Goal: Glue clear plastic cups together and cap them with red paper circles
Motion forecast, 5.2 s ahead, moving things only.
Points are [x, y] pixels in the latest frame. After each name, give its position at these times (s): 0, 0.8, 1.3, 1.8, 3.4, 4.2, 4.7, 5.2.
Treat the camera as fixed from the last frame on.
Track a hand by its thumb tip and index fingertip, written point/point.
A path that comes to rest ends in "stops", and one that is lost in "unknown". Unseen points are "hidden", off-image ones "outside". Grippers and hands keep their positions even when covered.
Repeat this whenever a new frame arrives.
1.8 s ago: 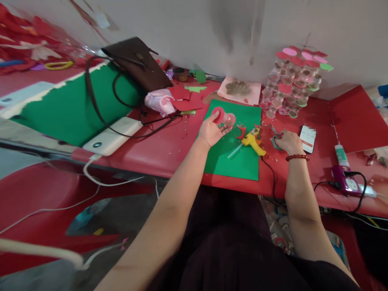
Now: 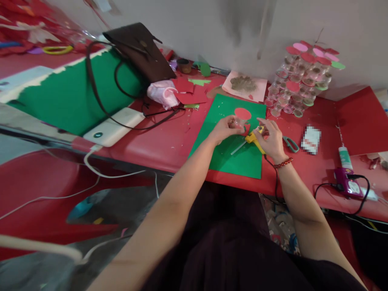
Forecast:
clear plastic cup pair with red paper cap: [240, 119] [249, 125] [267, 111] [282, 108] [301, 77] stops
left hand: [245, 131]/[239, 124] [247, 132]/[246, 114] [236, 119]/[235, 104] [240, 124]/[241, 116] [236, 126]/[239, 126] [234, 127]/[240, 126] [232, 126]/[237, 123] [233, 121]/[231, 127]
right hand: [255, 130]/[255, 120] [251, 132]/[257, 116] [267, 124]/[271, 118] [273, 126]/[279, 116] [288, 89]/[293, 88] [286, 90]/[294, 88] stops

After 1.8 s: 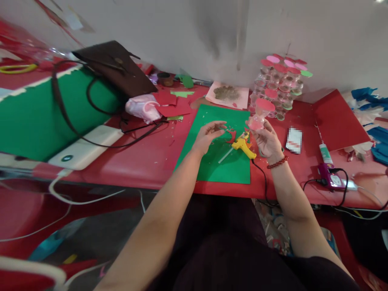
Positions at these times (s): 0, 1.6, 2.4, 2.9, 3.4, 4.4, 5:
clear plastic cup pair with red paper cap: [261, 114] [277, 84] [277, 83] stops
left hand: [225, 132]/[225, 124] [222, 134]/[225, 133] [221, 135]/[226, 134] [218, 134]/[223, 131] [218, 129]/[217, 135] [211, 126]/[215, 130] [210, 128]/[207, 125]
right hand: [255, 131]/[260, 121] [267, 95]/[272, 94] [266, 97]/[273, 94] [265, 97]/[274, 91] [265, 97]/[273, 92] [267, 111]/[271, 108] [277, 126]/[276, 130]

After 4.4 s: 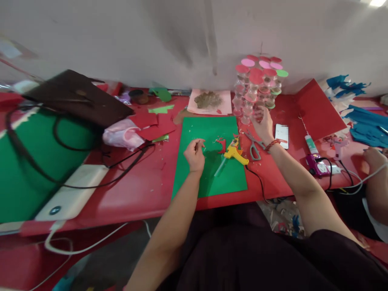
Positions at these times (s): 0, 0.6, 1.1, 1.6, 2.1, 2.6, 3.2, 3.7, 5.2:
left hand: [199, 140]/[204, 143] [198, 142]/[195, 140] [198, 134]/[200, 138] [205, 134]/[205, 138] [203, 135]/[203, 140] [199, 135]/[200, 136] [197, 136]/[197, 136] [199, 136]/[196, 135] [136, 186]/[132, 178]
right hand: [251, 116]/[254, 111] [263, 129]/[263, 132] [273, 99]/[281, 91] [266, 99]/[271, 99] [270, 94]/[275, 85] [281, 89]/[281, 91] [283, 105]/[286, 105] [278, 148]/[277, 159] [277, 163]/[277, 162]

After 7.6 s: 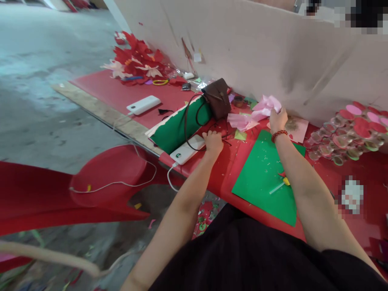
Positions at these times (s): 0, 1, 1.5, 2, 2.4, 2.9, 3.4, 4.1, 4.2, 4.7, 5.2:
yellow hot glue gun: [286, 181] [286, 181] [286, 181] [286, 181] [286, 181] [286, 181] [286, 181] [324, 195] [329, 197] [318, 196] [329, 205]
small pink cloth: [268, 105] [268, 140] [273, 125] [278, 132] [267, 143] [268, 153] [269, 159] [295, 188] [303, 201] [283, 168] [314, 174]
red paper square: hidden hidden hidden [274, 130] [268, 135] [260, 140] [260, 145] [276, 172] [282, 183] [263, 153] [256, 154]
curved red paper scrap: [283, 175] [283, 175] [283, 175] [283, 175] [283, 175] [283, 175] [283, 175] [283, 175] [283, 175] [280, 152] [271, 153]
left hand: [219, 140]/[220, 137] [219, 138]/[220, 140] [261, 141]/[259, 126] [270, 145]/[269, 141] [255, 149]/[259, 140] [252, 151]/[260, 144] [254, 159]/[259, 149] [272, 186]/[280, 179] [281, 199]/[290, 197] [261, 169]/[271, 163] [297, 178]/[307, 165]
right hand: [274, 110]/[273, 110] [274, 138]/[275, 136] [278, 120]/[276, 123] [266, 148]/[266, 142] [302, 182]/[297, 173] [313, 217]/[308, 208] [303, 206]/[305, 197] [323, 209]/[323, 201] [326, 211]/[327, 204] [322, 211]/[320, 203] [339, 222]/[334, 212]

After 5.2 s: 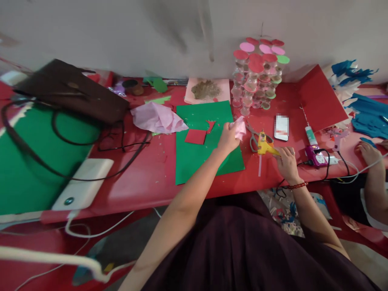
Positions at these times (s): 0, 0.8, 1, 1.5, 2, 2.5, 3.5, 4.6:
yellow hot glue gun: [265, 146] [259, 130] stops
small pink cloth: [239, 128] [233, 140] stops
large crumpled pink cloth: [158, 118] [158, 118] [158, 118] [158, 118] [158, 118] [154, 115] [156, 107] [156, 107]
red paper square: [196, 137] [196, 137] [196, 137] [196, 137] [196, 137] [196, 137] [187, 137] [124, 109]
green paper sheet: [208, 141] [195, 145] [200, 145] [200, 143] [202, 142] [201, 143] [201, 143] [198, 142]
left hand: [236, 138]/[239, 122] [218, 159]/[210, 140] [171, 168]/[161, 159] [159, 171]/[157, 166] [162, 168]/[158, 164] [175, 121]/[160, 110] [189, 141]/[188, 135] [145, 168]/[138, 168]
right hand: [275, 154]/[271, 149] [268, 138]/[265, 133] [252, 151]/[249, 145] [220, 165]/[221, 156] [224, 159]/[224, 150] [229, 163]/[237, 173] [221, 179]/[217, 177] [217, 167]/[223, 157]

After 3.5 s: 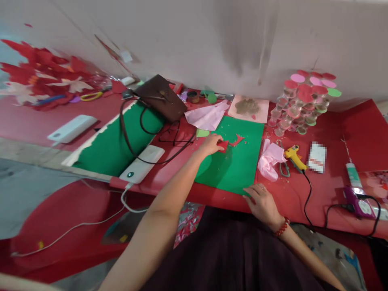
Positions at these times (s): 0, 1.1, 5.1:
red paper square: [222, 145] [187, 115] [187, 115]
green paper sheet: [233, 154] [231, 153] [229, 162]
left hand: [222, 150]/[223, 144] [187, 166]/[182, 164] [194, 204]/[193, 203]
right hand: [245, 195]/[242, 192] [246, 183]/[252, 173] [251, 139]/[258, 128]

